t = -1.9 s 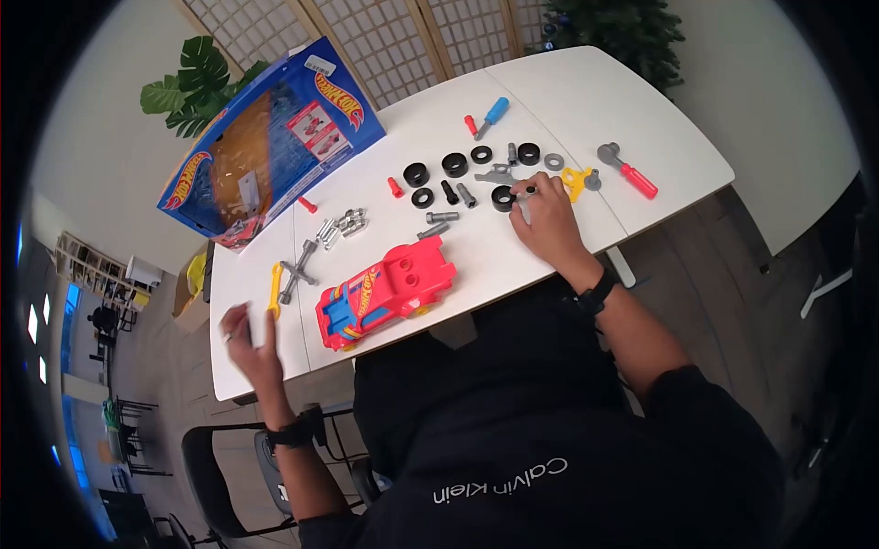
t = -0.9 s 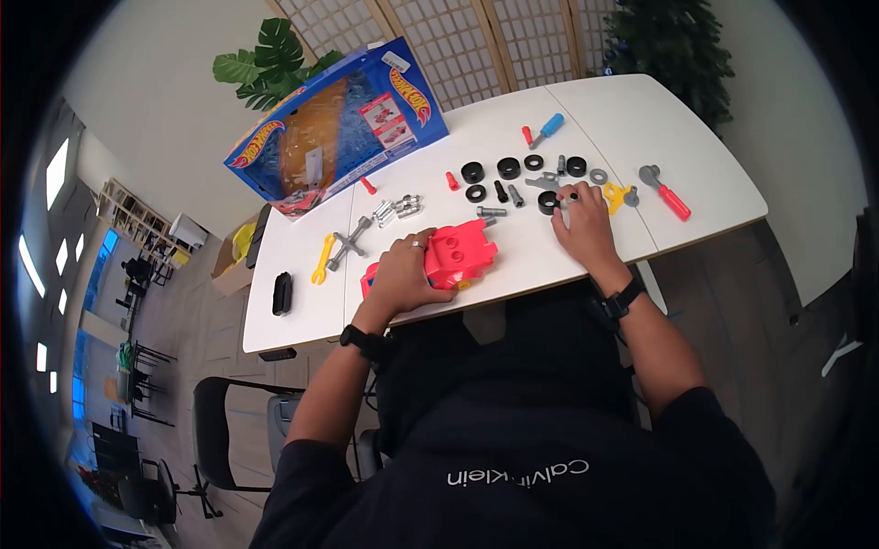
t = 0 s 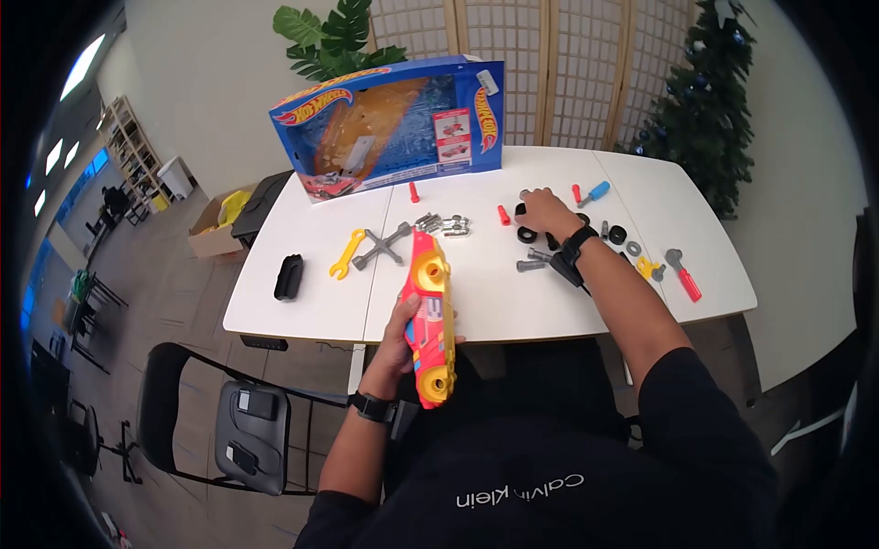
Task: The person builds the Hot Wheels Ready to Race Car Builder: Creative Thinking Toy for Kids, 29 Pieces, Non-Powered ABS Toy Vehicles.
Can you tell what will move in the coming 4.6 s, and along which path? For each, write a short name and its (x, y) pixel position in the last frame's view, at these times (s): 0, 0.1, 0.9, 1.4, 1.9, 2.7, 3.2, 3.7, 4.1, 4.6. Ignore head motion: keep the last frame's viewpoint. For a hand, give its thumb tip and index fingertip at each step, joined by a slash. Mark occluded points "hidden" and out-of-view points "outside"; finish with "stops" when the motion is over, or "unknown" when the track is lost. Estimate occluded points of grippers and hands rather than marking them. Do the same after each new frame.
red and yellow toy car body: (431, 318) (433, 322) (452, 346) (440, 345) (445, 344) (453, 343) (449, 349) (444, 346) (445, 346) (455, 341)
black toy tire: (522, 211) (520, 213) (454, 305) (439, 302) (443, 300) (451, 297) (451, 314) (440, 305) (443, 304) (456, 302)
black wheel rim ring: (582, 220) (582, 220) (582, 220) (580, 220) (589, 201) (456, 296) (456, 311) (440, 302) (447, 301) (466, 295)
black toy bolt: hidden hidden (624, 266) (624, 266) (624, 266) (624, 266) (624, 266) (625, 262) (626, 259) (461, 313)
left hand: (410, 291)/(442, 287) (413, 295)/(442, 285) (433, 322)/(451, 288) (420, 305)/(453, 302) (427, 308)/(439, 287) (437, 309)/(436, 283) (436, 313)/(440, 286) (418, 303)/(451, 297) (421, 303)/(450, 295) (436, 305)/(438, 285)
right hand: (517, 215)/(524, 198) (519, 219)/(524, 207) (455, 328)/(450, 278) (589, 230)/(590, 217) (583, 210)/(585, 194) (445, 320)/(431, 298) (449, 301)/(452, 298) (585, 259)/(592, 252) (625, 266)/(634, 261) (479, 317)/(468, 303)

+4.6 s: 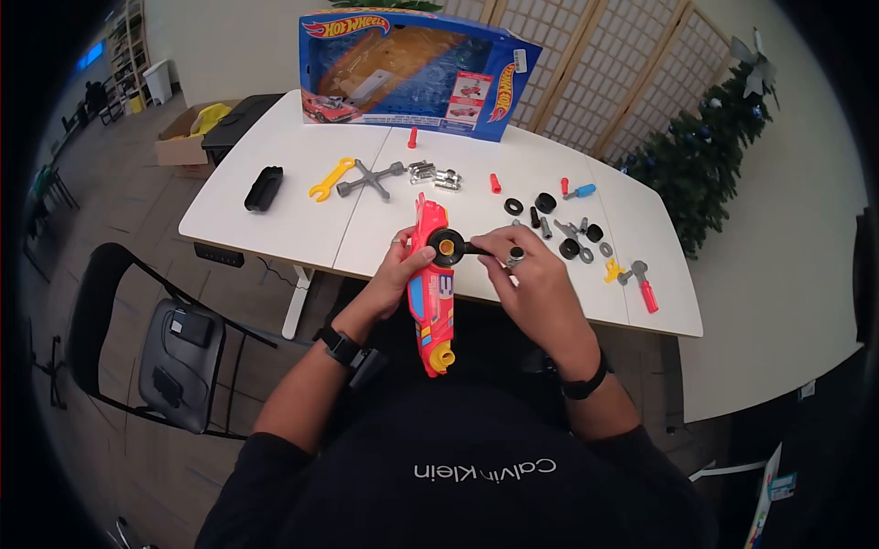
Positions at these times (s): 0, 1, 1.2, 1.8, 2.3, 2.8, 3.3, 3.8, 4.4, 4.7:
black toy tire: (445, 247) (451, 246) (453, 245) (457, 250) (455, 249) (450, 246) (386, 245) (389, 255) (393, 265) (395, 261)
black toy bolt: (475, 248) (453, 247) (457, 244) (459, 249) (458, 248) (458, 246) (383, 246) hidden hidden hidden
black toy tire: (545, 203) (545, 203) (545, 203) (545, 203) (545, 203) (545, 203) (545, 203) (545, 203) (547, 199) (499, 186)
left hand: (429, 243)/(427, 228) (436, 245)/(426, 227) (438, 245)/(426, 226) (442, 251)/(428, 228) (441, 248)/(426, 226) (439, 248)/(426, 226) (366, 245)/(423, 211) (384, 230)/(415, 227) (389, 231)/(423, 239) (392, 229)/(422, 233)
right hand: (488, 258)/(480, 242) (450, 256)/(462, 237) (464, 258)/(474, 248) (466, 249)/(473, 239) (474, 250)/(467, 231) (468, 255)/(463, 235) (455, 281)/(461, 267) (475, 281)/(483, 275) (550, 204)/(545, 196) (498, 199)/(500, 167)

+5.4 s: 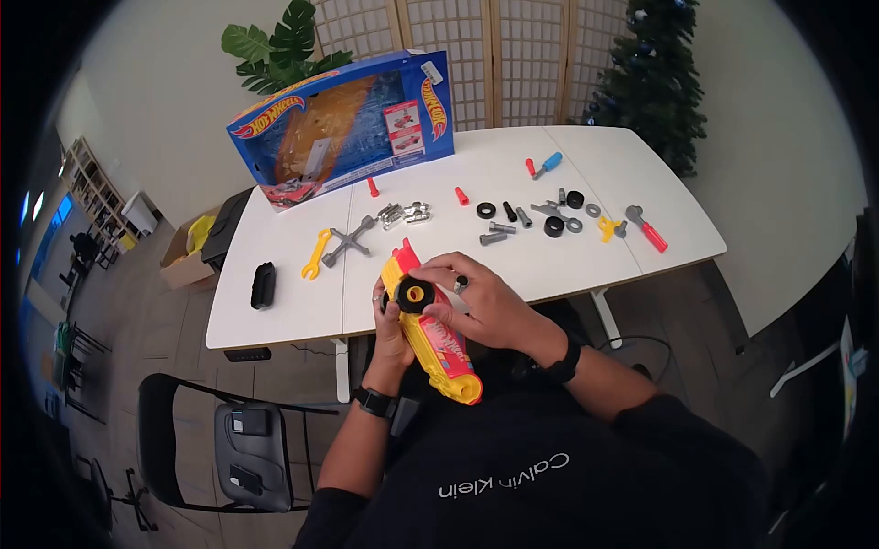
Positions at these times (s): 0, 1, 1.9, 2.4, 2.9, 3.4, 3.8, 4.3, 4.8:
red and yellow toy car body: (433, 328) (441, 332) (442, 338) (437, 338) (439, 343) (443, 344) (432, 341) (418, 327) (422, 328)
black toy tire: (385, 301) (399, 303) (398, 307) (397, 305) (403, 305) (407, 307) hidden hidden hidden
black toy tire: (415, 294) (430, 302) (422, 300) (413, 301) (420, 302) (426, 304) (411, 296) (395, 292) (401, 292)
black wheel rim ring: (486, 210) (465, 195) (427, 298) hidden hidden hidden (421, 293) (395, 290) (401, 290)
left hand: (385, 299)/(395, 266) (411, 308)/(406, 270) (414, 309)/(406, 271) (404, 304)/(413, 275) (409, 307)/(415, 274) (418, 316)/(418, 273) (397, 306)/(413, 279) (367, 301)/(402, 279) (372, 302)/(404, 281)
right hand: (428, 307)/(419, 270) (462, 206)/(461, 185) (446, 313)/(421, 285) (449, 314)/(416, 307) (450, 323)/(427, 321) (445, 316)/(433, 309) (437, 319)/(420, 307) (530, 221)/(536, 216) (515, 210)/(515, 199)

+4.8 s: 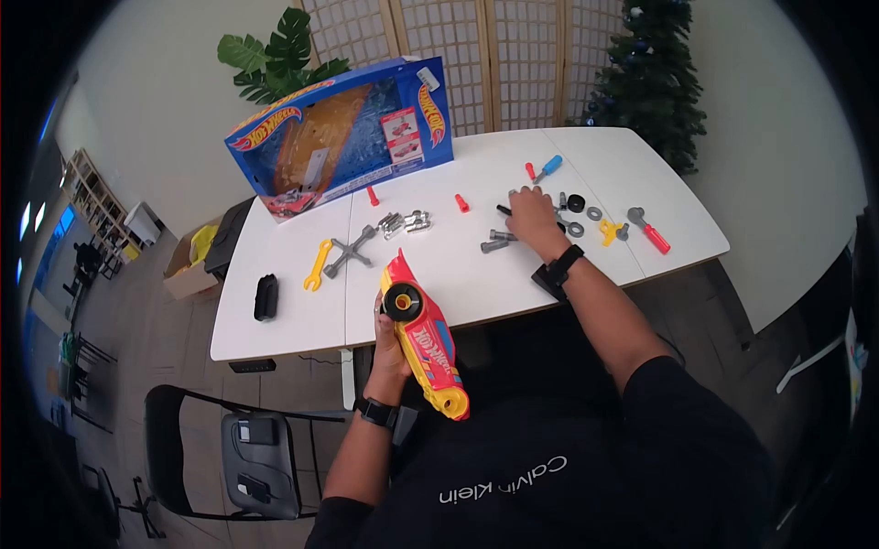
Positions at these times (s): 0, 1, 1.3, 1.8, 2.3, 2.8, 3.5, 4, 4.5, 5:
red and yellow toy car body: (424, 338) (427, 329) (428, 330) (430, 330) (433, 330) (419, 323) (412, 320) (409, 301) (428, 289) (426, 283)
black toy tire: (402, 302) (416, 295) (417, 295) (421, 296) (422, 296) (428, 301) (399, 290) (374, 316) (383, 316) (369, 295)
black toy bolt: (505, 210) (402, 302) (397, 305) (406, 305) (407, 304) (399, 300) (390, 294) (364, 323) (383, 320) (381, 295)
left hand: (374, 313)/(405, 291) (399, 305)/(381, 281) (403, 305)/(382, 280) (407, 306)/(382, 280) (414, 308)/(378, 281) (429, 317)/(367, 286) (401, 305)/(353, 288) (371, 324)/(359, 277) (380, 316)/(375, 274) (407, 294)/(359, 270)
right hand: (515, 216)/(515, 205) (438, 289)/(443, 273) (421, 302)/(425, 285) (433, 299)/(431, 283) (433, 302)/(425, 289) (439, 307)/(438, 291) (438, 333)/(449, 295) (479, 318)/(464, 278) (490, 292)/(499, 253) (477, 296)/(489, 266)

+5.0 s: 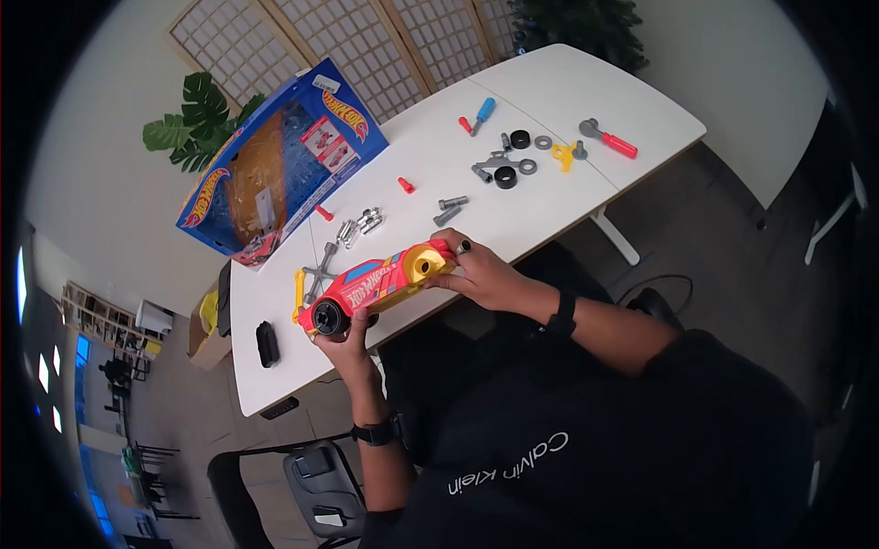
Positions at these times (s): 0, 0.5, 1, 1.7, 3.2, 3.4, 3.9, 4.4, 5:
red and yellow toy car body: (378, 284) (434, 252) (432, 262) (416, 265) (412, 266) (408, 269) (415, 269) (414, 267) (402, 271)
black toy tire: (330, 317) (348, 302) (366, 286) stops
black toy bolt: (327, 318) hidden hidden (370, 284) stops
small black toy tire: (505, 177) (505, 177) (503, 177) (465, 231) stops
gray wheel rim ring: (527, 166) (527, 166) (527, 166) (527, 166) (464, 231) stops
left hand: (365, 302)/(321, 293) (452, 287)/(421, 220) (470, 274)/(436, 230) (477, 264)/(436, 230) (478, 243)/(439, 228) (466, 247)/(436, 224) (482, 248)/(435, 228) (475, 250)/(437, 227) (448, 247)/(433, 228)
right hand: (427, 281)/(430, 245) (446, 253)/(455, 216) (506, 185)/(509, 166) (475, 239)/(464, 210) (479, 235)/(456, 216) (487, 255)/(456, 220) (490, 246)/(460, 238) (486, 260)/(474, 235) (484, 269)/(478, 253)

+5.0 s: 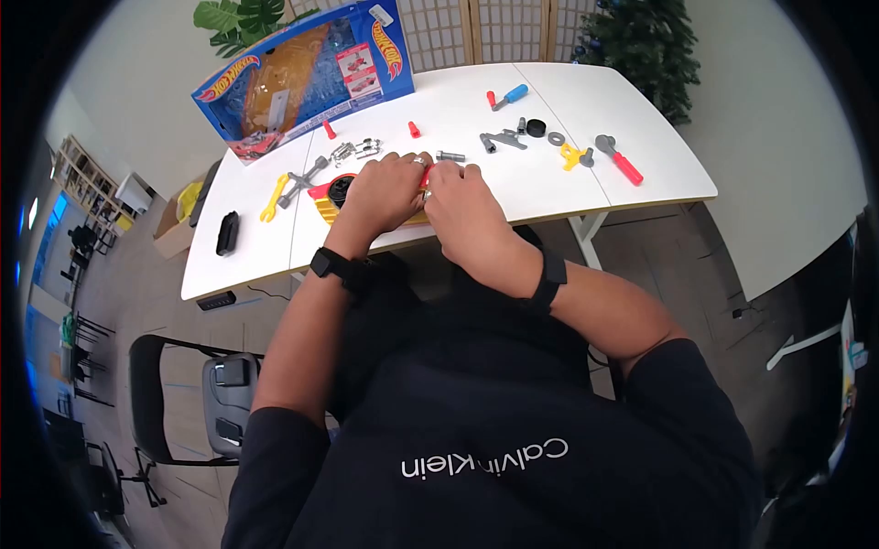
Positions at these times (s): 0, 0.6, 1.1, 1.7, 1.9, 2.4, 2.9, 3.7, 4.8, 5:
red and yellow toy car body: (378, 195) (390, 194) (387, 191) (388, 187) (386, 188) (386, 192) (386, 190) (386, 191) (382, 133) (388, 153)
black toy tire: (342, 191) (343, 187) (342, 184) (344, 183) (345, 184) (346, 185) (347, 185) (347, 185) (438, 192) (409, 213)
small black toy tire: (445, 181) (447, 182) (447, 188) (447, 183) (446, 183) (449, 184) (449, 182) (448, 185) (316, 134) (312, 159)
gray toy bolt: (486, 141) (486, 141) (486, 141) (483, 140) (463, 124) (442, 172) (440, 174) (444, 178) hidden hidden
left hand: (429, 188)/(422, 166) (450, 197)/(421, 167) (450, 205)/(423, 170) (452, 200)/(422, 167) (451, 201)/(421, 170) (451, 204)/(422, 174) (451, 203)/(421, 170) (451, 204)/(421, 173) (403, 138)/(379, 108) (374, 144)/(347, 112)
right hand: (455, 217)/(455, 201) (490, 199)/(446, 174) (475, 224)/(440, 181) (490, 143)/(498, 138) (477, 121)/(475, 114) (463, 158)/(434, 160) (432, 175)/(446, 164) (452, 176)/(442, 172) (430, 229)/(445, 158) (443, 203)/(455, 155)

